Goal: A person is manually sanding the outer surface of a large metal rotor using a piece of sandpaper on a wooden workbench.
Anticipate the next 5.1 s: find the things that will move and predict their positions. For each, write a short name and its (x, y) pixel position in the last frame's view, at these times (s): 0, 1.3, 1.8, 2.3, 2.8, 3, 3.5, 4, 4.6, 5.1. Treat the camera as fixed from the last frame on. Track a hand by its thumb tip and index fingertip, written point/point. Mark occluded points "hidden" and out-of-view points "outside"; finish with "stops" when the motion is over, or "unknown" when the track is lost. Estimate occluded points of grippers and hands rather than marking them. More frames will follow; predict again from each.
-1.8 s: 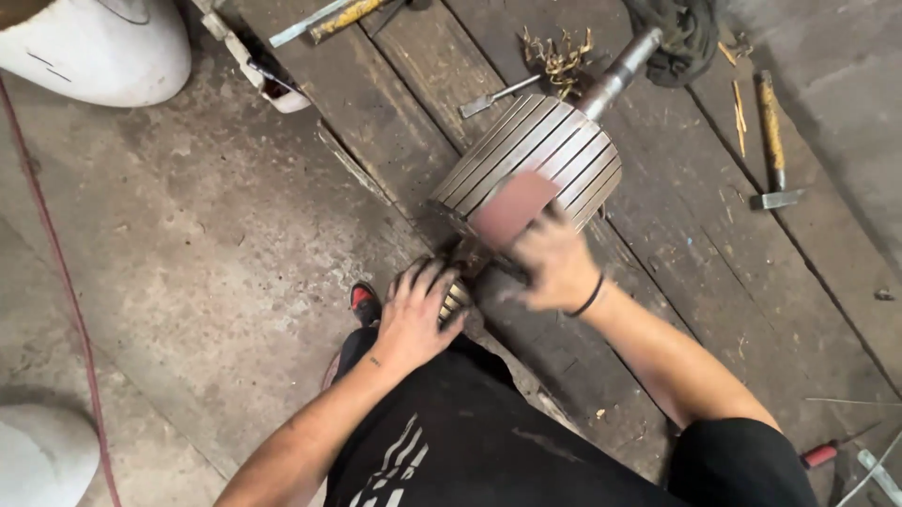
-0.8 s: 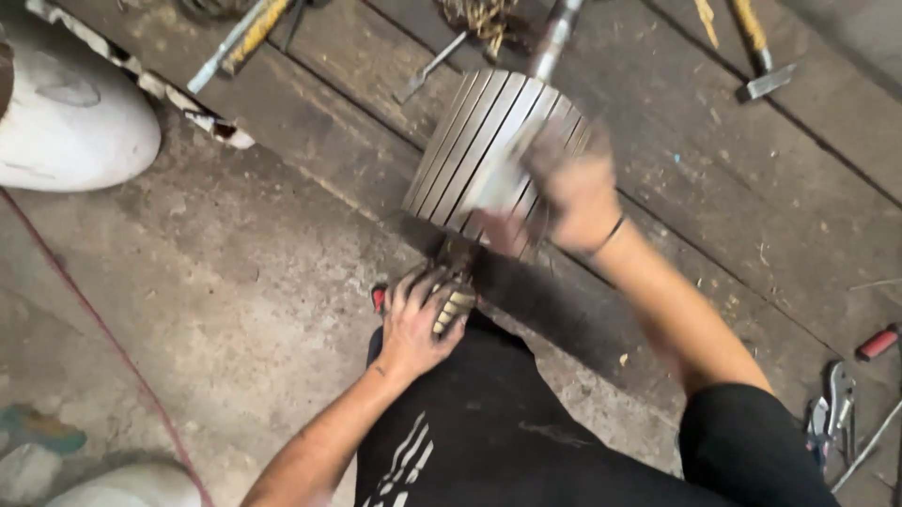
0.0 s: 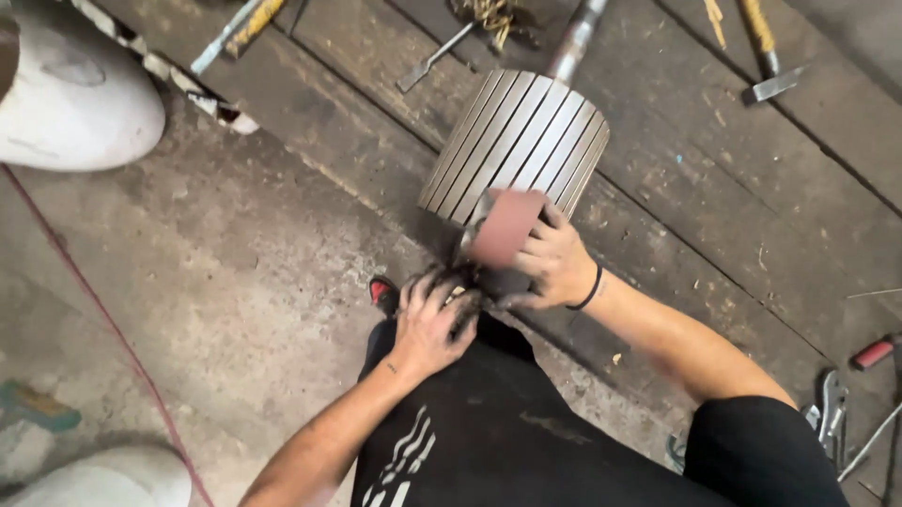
large slotted metal rotor with shaft: (516, 158) (532, 178) (550, 174) (549, 187) (560, 182) (562, 184) (549, 189) (560, 183) (575, 194) (588, 208)
reddish sandpaper strip: (506, 227) (527, 222) (554, 220) (636, 130) (539, 250) (569, 203) (613, 114) (529, 255) (554, 266) (636, 230)
left hand: (477, 315)/(478, 293) (500, 330)/(499, 299) (510, 334)/(511, 304) (519, 332)/(520, 315) (517, 333)/(503, 304) (527, 333)/(526, 321) (532, 350)/(536, 339) (534, 349)/(539, 340) (550, 357)/(554, 353) (557, 375)/(562, 355)
right hand: (501, 307)/(493, 254) (543, 232)/(551, 169) (530, 325)/(519, 260) (623, 187)/(630, 166) (562, 274)/(543, 208) (563, 316)/(556, 257) (620, 195)/(616, 128) (564, 276)/(542, 214) (575, 301)/(555, 233) (609, 315)/(588, 255)

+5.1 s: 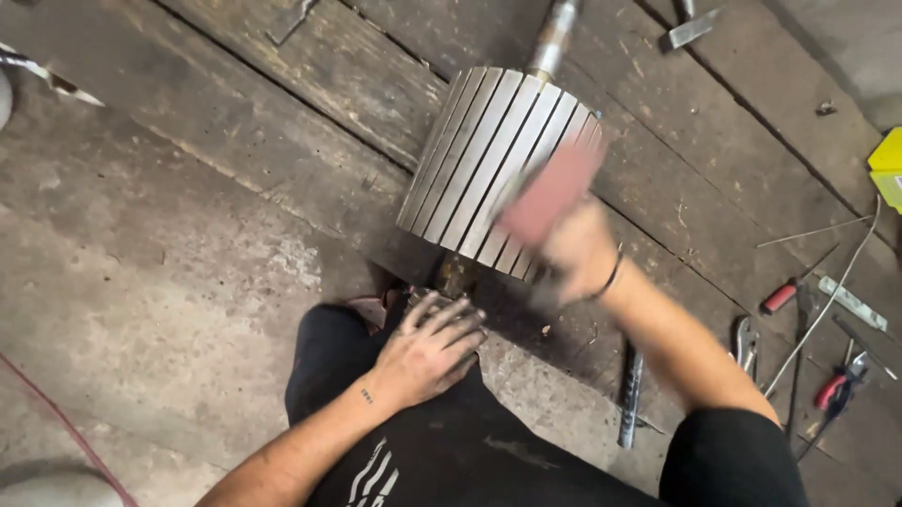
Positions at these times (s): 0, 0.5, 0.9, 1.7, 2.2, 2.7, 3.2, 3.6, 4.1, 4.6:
large slotted metal rotor with shaft: (500, 169) (487, 162) (491, 163) (515, 173) (529, 166) (525, 177) (525, 171) (519, 182) (525, 173) (519, 183)
reddish sandpaper strip: (550, 192) (597, 102) (574, 58) (517, 237) (521, 259) (628, 112) (553, 240) (626, 98) (576, 140) (519, 196)
left hand: (479, 358)/(483, 336) (467, 351)/(470, 325) (470, 338)/(476, 311) (493, 346)/(498, 325) (511, 353)/(513, 338) stops
right hand: (526, 290)/(501, 224) (547, 177)/(550, 164) (502, 279)/(497, 220) (547, 257)/(549, 190) (546, 342)/(538, 288) (593, 202)/(607, 189) (581, 220)/(558, 168) (586, 211)/(595, 170) (547, 234)/(547, 204) (546, 198)/(533, 144)

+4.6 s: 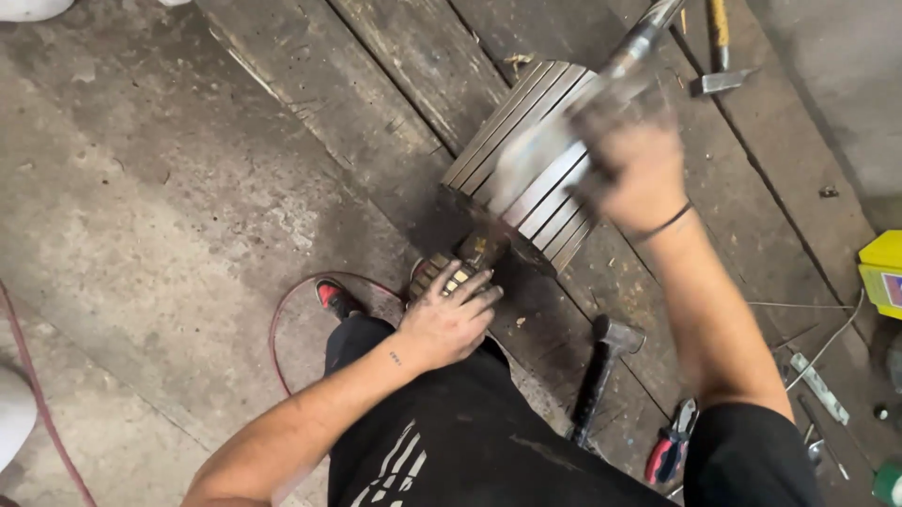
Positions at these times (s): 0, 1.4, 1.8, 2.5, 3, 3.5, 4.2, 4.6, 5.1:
reddish sandpaper strip: (536, 158) (499, 180) (556, 174) (614, 88) (575, 129) (530, 170) (486, 310) (449, 258) (463, 273)
left hand: (488, 329)/(487, 316) (487, 329)/(485, 319) (487, 332)/(486, 321) (482, 336)/(482, 323) (489, 339)/(486, 330) (488, 332)/(486, 321) (409, 268)/(441, 287) (415, 253)/(436, 287) (382, 221)/(401, 259)
right hand: (560, 167)/(562, 109) (494, 284)/(505, 224) (538, 191)/(567, 152) (566, 195)/(581, 164) (561, 199)/(577, 147) (505, 262)/(518, 226) (453, 333)/(463, 329) (419, 283)/(434, 283) (443, 293)/(457, 289)

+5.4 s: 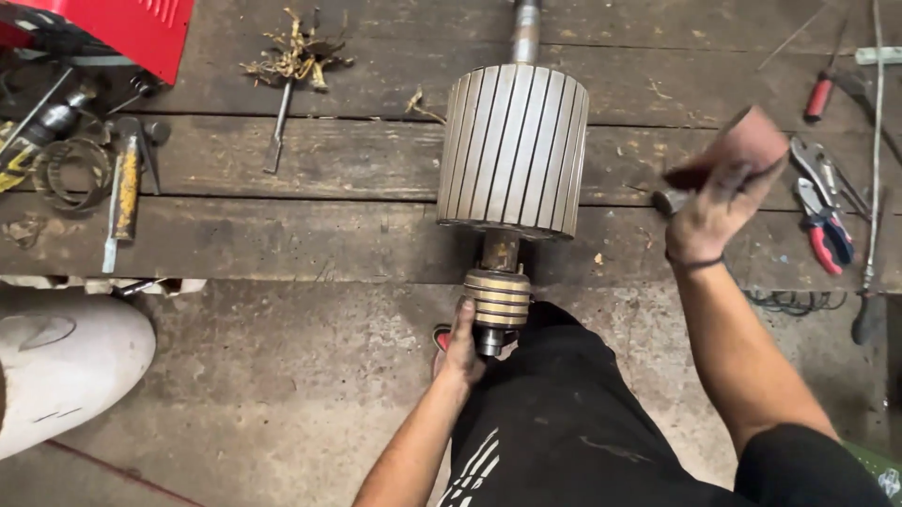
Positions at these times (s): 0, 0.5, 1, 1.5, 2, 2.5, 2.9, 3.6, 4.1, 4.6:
large slotted metal rotor with shaft: (513, 152) (516, 143) (523, 160) (532, 151) (548, 156) (604, 150) (615, 157) (607, 150) (589, 154) (580, 166)
reddish sandpaper strip: (736, 149) (529, 202) (537, 54) (545, 239) (563, 38) (636, 234) (623, 209) (639, 124) (635, 171) (595, 79)
left hand: (468, 301)/(487, 287) (476, 284)/(473, 287) (497, 302)/(470, 306) (515, 303)/(484, 289) (543, 308)/(502, 290) (611, 314)/(550, 283) (621, 312)/(557, 278) (616, 311)/(568, 257) (628, 310)/(567, 262) (635, 305)/(573, 264)
right hand: (739, 167)/(786, 155) (571, 239)/(539, 201) (557, 127)/(542, 85) (579, 270)/(544, 234) (616, 111)/(573, 93) (677, 255)/(633, 212) (666, 215)/(657, 162) (653, 160)/(666, 98) (656, 262)/(636, 224) (625, 128)/(605, 104)

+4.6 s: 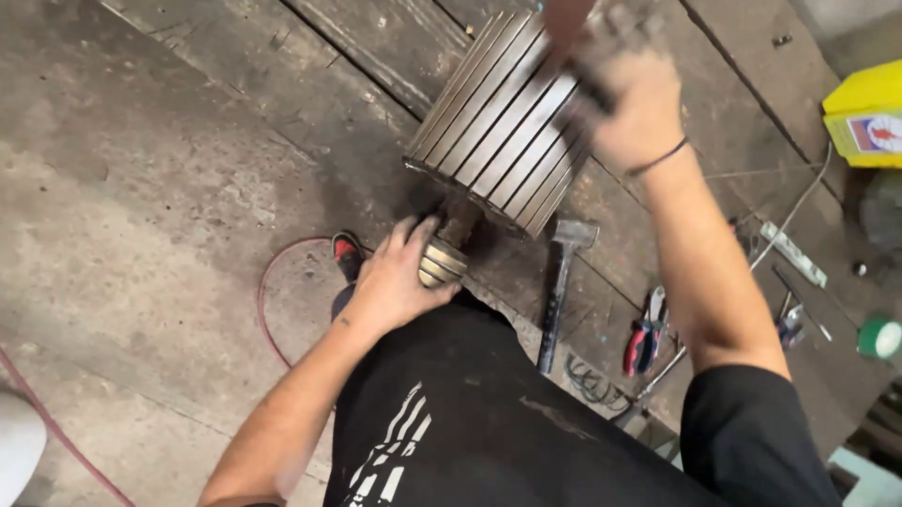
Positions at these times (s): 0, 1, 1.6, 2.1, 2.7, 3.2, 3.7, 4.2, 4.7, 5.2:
large slotted metal rotor with shaft: (503, 127) (517, 133) (523, 147) (532, 141) (547, 152) (549, 145) (545, 154) (551, 149) (551, 145) (568, 151)
reddish sandpaper strip: (567, 25) (556, 26) (596, 35) (504, 156) (502, 199) (573, 138) (608, 165) (562, 222) (561, 204) (562, 203)
left hand: (458, 290)/(434, 219) (469, 299)/(458, 241) (482, 308)/(479, 252) (485, 306)/(483, 256) (505, 319)/(506, 274) (503, 312)/(496, 268) (506, 311)/(501, 269) (505, 313)/(500, 271) (496, 306)/(489, 257) (555, 281)/(573, 227)
right hand: (558, 102)/(559, 67) (532, 150)/(535, 78) (566, 137)/(591, 75) (527, 239)/(514, 171) (543, 253)/(516, 193) (574, 237)/(577, 215) (600, 164)/(584, 110) (587, 227)/(575, 152) (553, 292)/(561, 253) (513, 284)/(516, 264)

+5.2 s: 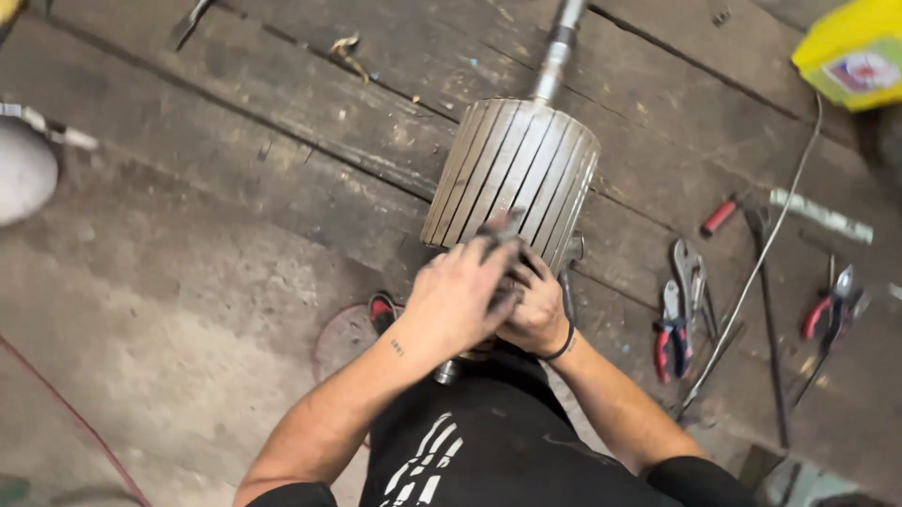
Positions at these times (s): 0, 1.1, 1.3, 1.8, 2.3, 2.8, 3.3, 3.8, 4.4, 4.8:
reddish sandpaper strip: (503, 230) (566, 112) (528, 184) (524, 171) (529, 157) (570, 107) (552, 80) (552, 136) (596, 86) (557, 85)
left hand: (511, 302)/(514, 249) (580, 200)/(567, 126) (543, 279)/(534, 197) (533, 285)/(527, 195) (532, 266)/(532, 177) (574, 206)/(567, 125) (572, 187)/(551, 98) (564, 237)/(560, 147) (610, 172)/(591, 95) (567, 187)/(552, 100)
right hand: (481, 313)/(481, 294) (597, 346)/(614, 318) (623, 351)/(636, 336) (621, 336)/(633, 330) (620, 335)/(630, 332) (618, 335)/(628, 331) stops

